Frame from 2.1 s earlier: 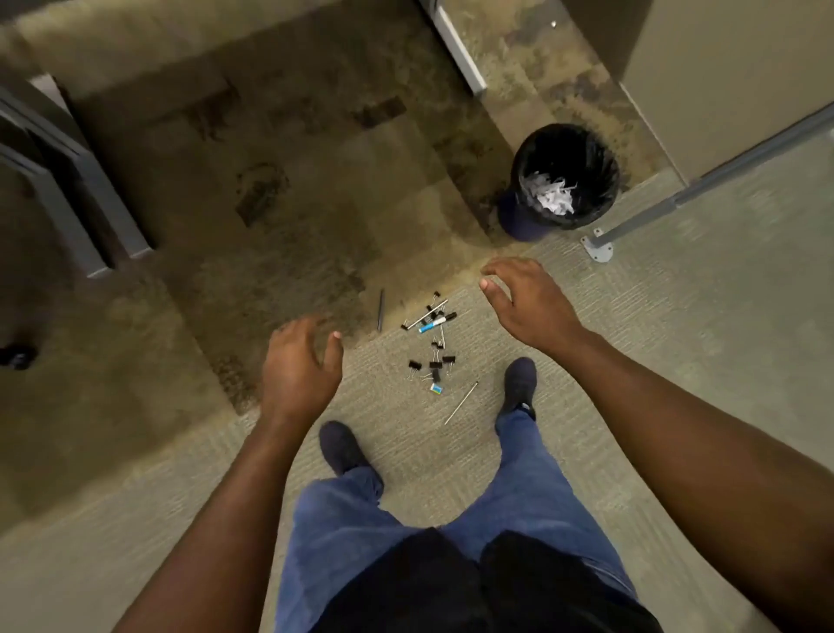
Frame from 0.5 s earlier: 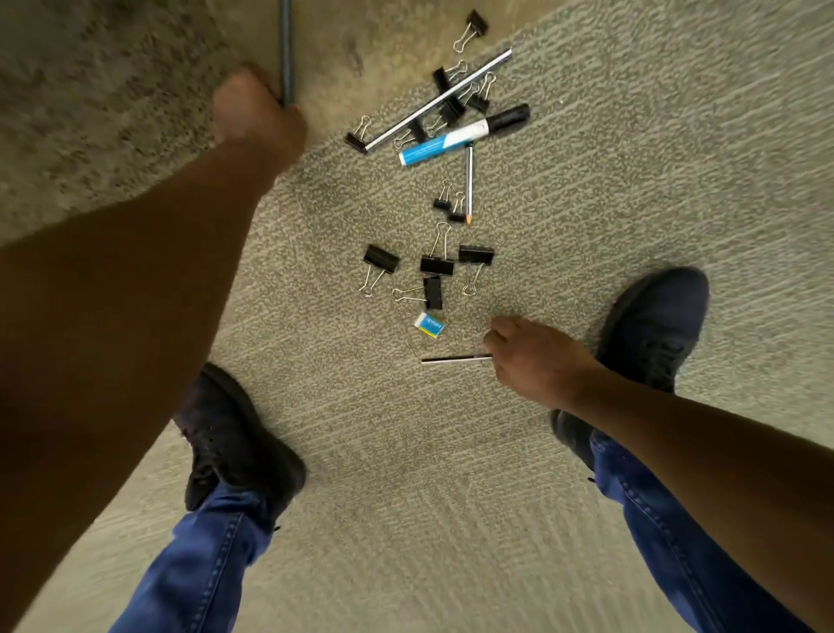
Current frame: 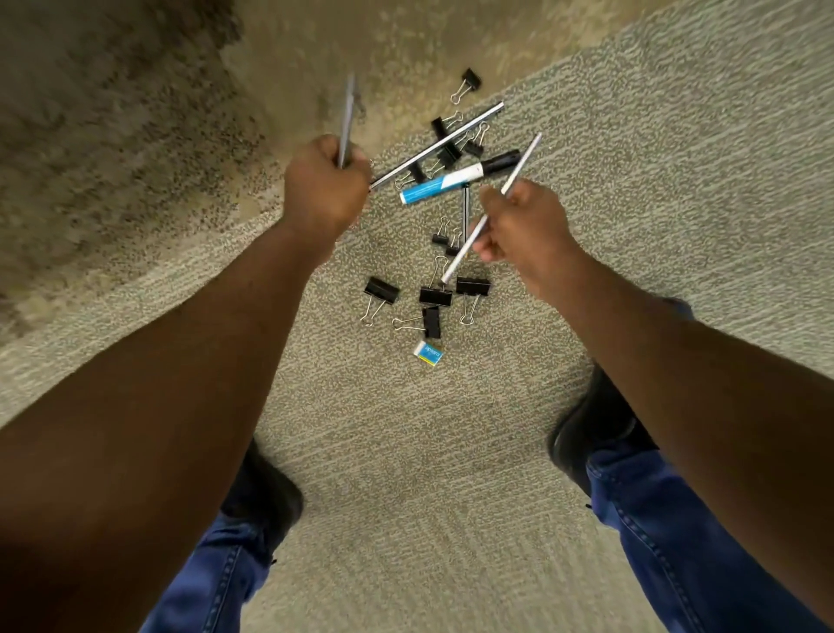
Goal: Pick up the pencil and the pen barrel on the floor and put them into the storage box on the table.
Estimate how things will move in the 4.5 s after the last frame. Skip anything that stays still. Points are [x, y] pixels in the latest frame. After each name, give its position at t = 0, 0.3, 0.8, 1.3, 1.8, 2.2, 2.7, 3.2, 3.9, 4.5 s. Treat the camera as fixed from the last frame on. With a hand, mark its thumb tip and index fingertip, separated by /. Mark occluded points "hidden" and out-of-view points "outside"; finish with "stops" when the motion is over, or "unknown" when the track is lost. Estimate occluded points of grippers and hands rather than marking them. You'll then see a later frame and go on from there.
gray pen: [347, 121] [410, 145] [387, 178] [390, 221] [346, 214] [357, 215] [353, 241] stops
long black and silver striped pencil: [491, 209] [455, 186] [457, 191] [416, 227] [482, 203] [491, 201] [486, 261] [455, 209] [321, 227] [196, 258]
long black and silver striped pencil: [437, 145] [444, 140] [442, 154] [411, 220] [481, 199] [489, 197] [482, 262] [453, 207] [322, 227] [208, 257]
short sharpened striped pencil: [467, 213] [467, 213] [467, 213] [467, 213] [467, 213] [462, 218] [439, 285] [330, 194] [292, 199] [106, 226]
blue and white marker with black cap: [460, 176] [460, 176] [460, 176] [460, 176] [460, 176] [460, 176] [460, 176] [460, 176] [460, 176] [376, 211]
left hand: [355, 159]/[364, 162] [385, 174]/[378, 162] [406, 226]/[398, 218] [412, 249]/[414, 243] [322, 238]/[320, 216] [339, 224]/[344, 212] [435, 276]/[450, 246] [359, 229]/[367, 211] [314, 196]/[337, 228] [203, 220]/[227, 217]
right hand: [486, 194]/[487, 208] [449, 175]/[467, 173] [453, 179]/[435, 173] [401, 209]/[388, 215] [472, 200]/[473, 208] [462, 211]/[476, 218] [442, 280]/[461, 276] [440, 202]/[421, 206] [406, 189]/[403, 203] [380, 177]/[378, 191]

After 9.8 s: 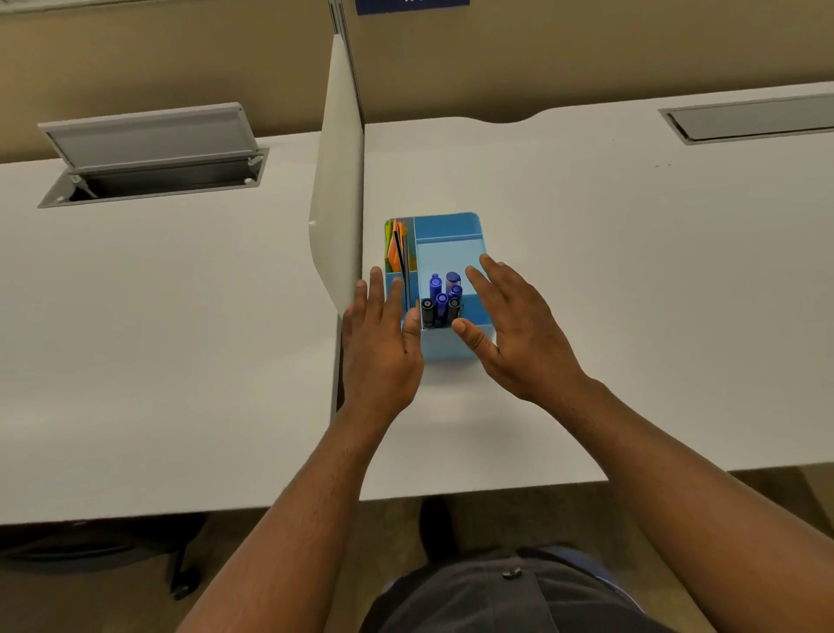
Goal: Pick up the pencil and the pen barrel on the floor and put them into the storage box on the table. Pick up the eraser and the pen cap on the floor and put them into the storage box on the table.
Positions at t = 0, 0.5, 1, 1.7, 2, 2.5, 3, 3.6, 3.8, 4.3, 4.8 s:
left hand: [412, 311]/[392, 275] [513, 471]/[463, 410] outside outside outside outside outside outside outside outside outside
right hand: [457, 322]/[472, 266] [590, 480]/[592, 391] outside outside outside outside outside outside outside outside outside

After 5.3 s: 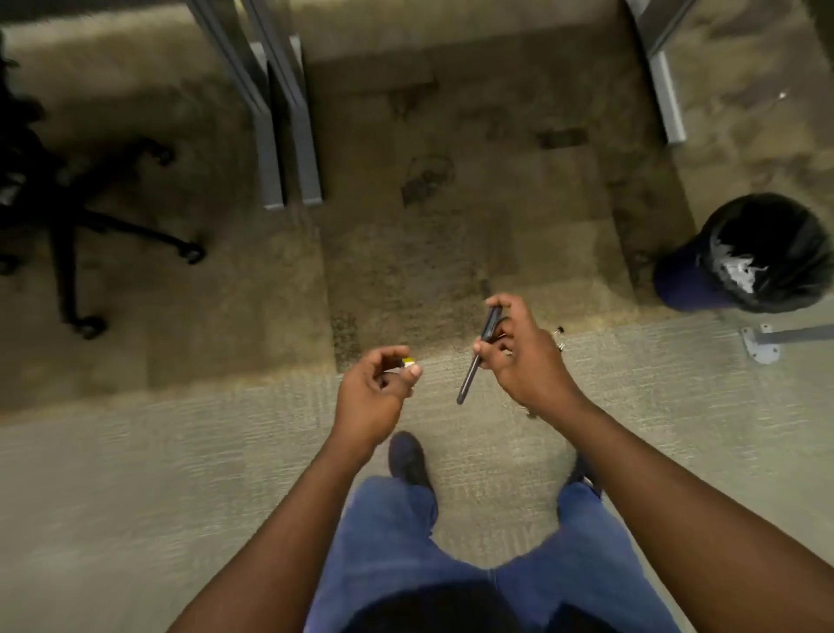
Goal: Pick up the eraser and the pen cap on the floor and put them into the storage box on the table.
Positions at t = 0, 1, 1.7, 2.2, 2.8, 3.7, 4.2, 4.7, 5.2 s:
gray pen: [478, 355] outside outside outside outside stops
small eraser in blue sleeve: [408, 363] outside outside outside outside hidden hidden hidden hidden
left hand: [417, 368]/[412, 352] outside outside outside outside outside outside outside outside
right hand: [472, 345]/[481, 305] outside outside outside outside outside outside outside outside

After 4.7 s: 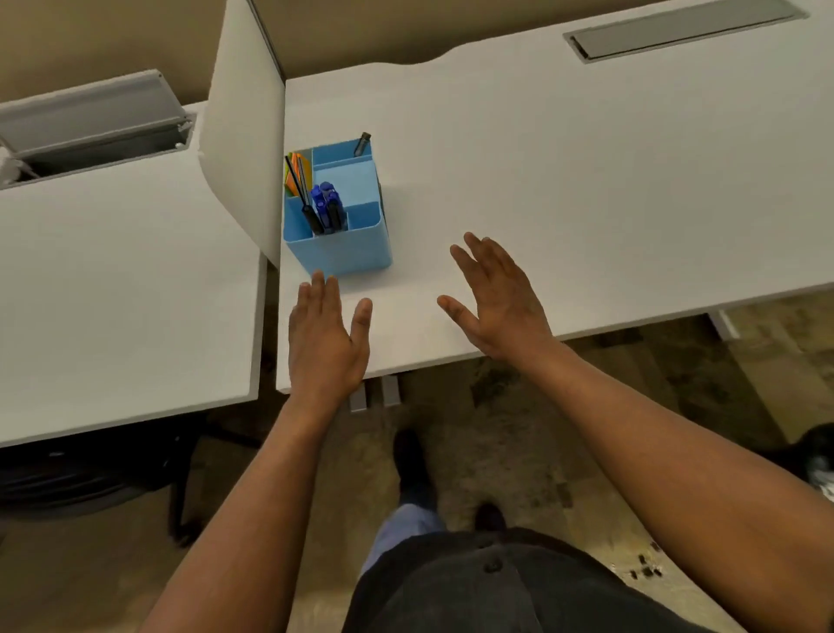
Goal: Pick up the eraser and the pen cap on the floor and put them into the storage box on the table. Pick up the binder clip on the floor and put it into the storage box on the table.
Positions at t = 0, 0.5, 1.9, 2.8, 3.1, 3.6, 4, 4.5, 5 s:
large black binder clip: hidden hidden outside outside [617, 626] hidden hidden hidden outside
left hand: [366, 303]/[331, 275] [421, 441]/[374, 386] outside outside outside/[619, 628] outside outside outside outside
right hand: [444, 297]/[460, 246] [500, 441]/[524, 368] outside outside outside/[667, 632] outside outside/[634, 628] outside outside

